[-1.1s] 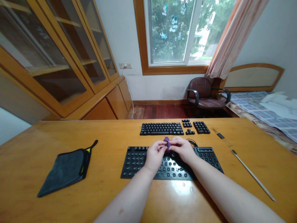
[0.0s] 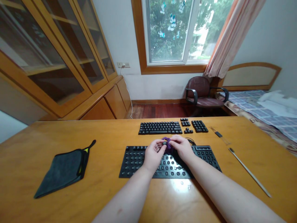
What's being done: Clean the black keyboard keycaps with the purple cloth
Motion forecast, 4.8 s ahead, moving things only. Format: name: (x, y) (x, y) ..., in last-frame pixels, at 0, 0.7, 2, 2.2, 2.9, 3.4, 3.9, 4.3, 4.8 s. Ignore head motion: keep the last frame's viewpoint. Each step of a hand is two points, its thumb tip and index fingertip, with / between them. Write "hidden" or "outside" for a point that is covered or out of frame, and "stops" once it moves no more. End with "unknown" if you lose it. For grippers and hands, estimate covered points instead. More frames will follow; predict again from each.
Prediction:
black keycap: (165, 142) (165, 143) (166, 143) (165, 143) (168, 142) (167, 142) (165, 143) (169, 148) (179, 144)
left hand: (166, 146)/(164, 142) (165, 146)/(165, 141) (165, 147)/(164, 142) (165, 147)/(164, 142) (165, 148)/(167, 143) (165, 148)/(167, 143) (163, 145)/(165, 139) (167, 149)/(167, 139) (167, 150)/(171, 146)

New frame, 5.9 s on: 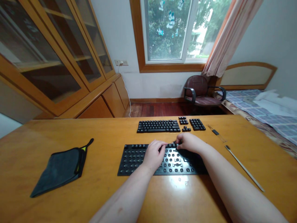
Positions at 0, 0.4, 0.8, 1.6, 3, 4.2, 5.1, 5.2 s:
black keyboard base: (167, 160) (167, 160) (167, 160) (158, 159) (154, 158) stops
black keycap: (177, 143) (175, 144) (175, 145) (166, 144) (166, 144) (166, 144) hidden hidden
left hand: (164, 146)/(168, 146) (166, 148)/(169, 143) (168, 151)/(169, 144) (155, 148)/(158, 142) (161, 147)/(163, 144) (161, 147)/(163, 144) (164, 147)/(166, 141) (163, 147)/(166, 141)
right hand: (178, 148)/(178, 145) (177, 145)/(175, 143) (177, 146)/(176, 144) (182, 146)/(182, 144) (187, 119)/(191, 122) (177, 117)/(179, 117) (163, 143)/(165, 144) (162, 143)/(165, 145)

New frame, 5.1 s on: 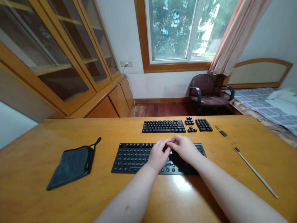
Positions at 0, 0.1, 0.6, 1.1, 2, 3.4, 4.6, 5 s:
left hand: (169, 147)/(172, 141) (169, 147)/(171, 142) (169, 146)/(169, 138) (168, 145)/(166, 137) stops
right hand: (168, 143)/(171, 145) (168, 143)/(170, 145) (166, 143)/(167, 143) (168, 141)/(169, 141) (175, 139)/(176, 133) (173, 137)/(173, 136) (171, 137)/(170, 139) (172, 138)/(172, 139)

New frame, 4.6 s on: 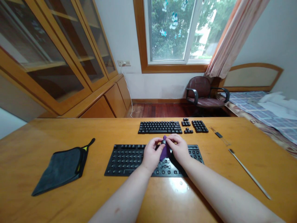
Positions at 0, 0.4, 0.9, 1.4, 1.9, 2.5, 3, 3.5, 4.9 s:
right hand: (167, 139)/(166, 140) (168, 140)/(168, 141) (164, 144)/(162, 138) (165, 143)/(164, 143) (165, 143)/(165, 143) (166, 140)/(164, 139) (165, 141)/(164, 140) (164, 143)/(162, 138) (164, 143)/(164, 140)

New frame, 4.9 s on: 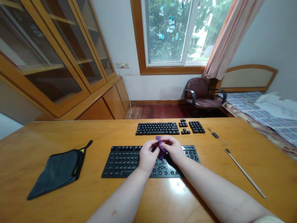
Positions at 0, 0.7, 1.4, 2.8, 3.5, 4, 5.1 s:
purple cloth: (161, 149) (162, 150) (170, 156) (185, 160) (186, 160) (186, 160) hidden
black keycap: (158, 144) (158, 143) (158, 141) (169, 144) (169, 146) stops
left hand: (159, 147)/(159, 141) (159, 148)/(160, 143) (158, 144)/(158, 137) (162, 151)/(166, 147) stops
right hand: (161, 144)/(161, 141) (160, 146)/(162, 142) (168, 139)/(167, 139) (171, 146)/(170, 144) (170, 147)/(169, 146) (170, 149)/(169, 147) (177, 137)/(178, 136)

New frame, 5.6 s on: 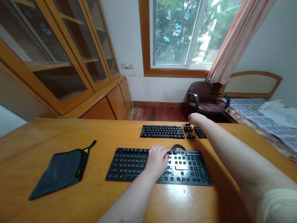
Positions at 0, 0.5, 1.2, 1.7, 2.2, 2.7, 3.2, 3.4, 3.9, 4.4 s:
purple cloth: hidden hidden (191, 168) (185, 168) (176, 157) (174, 158) (167, 157) (167, 157) (167, 154) (169, 156)
black keycap: (187, 123) (187, 125) (172, 149) (169, 148) (167, 148) (167, 148) (165, 145) (165, 145) (163, 144) (161, 143)
left hand: (168, 155)/(172, 151) (168, 155)/(172, 151) (173, 157)/(172, 145) (171, 156)/(174, 149) (167, 151)/(167, 143) (167, 150)/(168, 145) (164, 148)/(165, 143) (164, 148)/(164, 143) (162, 147)/(161, 142) (160, 146)/(160, 141)
right hand: (190, 124)/(189, 122) (183, 122)/(185, 122) (173, 149)/(172, 149) (171, 152)/(171, 153) (173, 147)/(170, 144) (171, 142)/(173, 141) (169, 148)/(168, 143) (168, 150)/(168, 143) (169, 148)/(173, 147) (172, 146)/(172, 146)

